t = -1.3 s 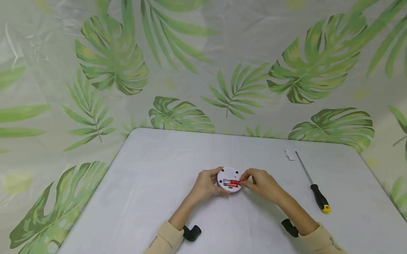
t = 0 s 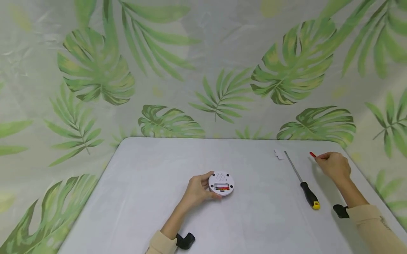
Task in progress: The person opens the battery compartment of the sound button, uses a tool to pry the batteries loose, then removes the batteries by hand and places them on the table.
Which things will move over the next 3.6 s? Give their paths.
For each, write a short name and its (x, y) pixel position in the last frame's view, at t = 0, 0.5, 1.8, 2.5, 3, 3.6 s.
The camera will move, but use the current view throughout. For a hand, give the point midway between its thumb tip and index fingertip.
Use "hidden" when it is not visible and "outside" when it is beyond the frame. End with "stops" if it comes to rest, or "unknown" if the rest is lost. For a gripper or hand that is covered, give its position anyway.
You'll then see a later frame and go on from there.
red and black battery: (223, 188) (223, 188) (221, 187) (227, 184) (261, 160) (318, 150)
right hand: (319, 159) (317, 162) (228, 185) (231, 185) (266, 161) (323, 153)

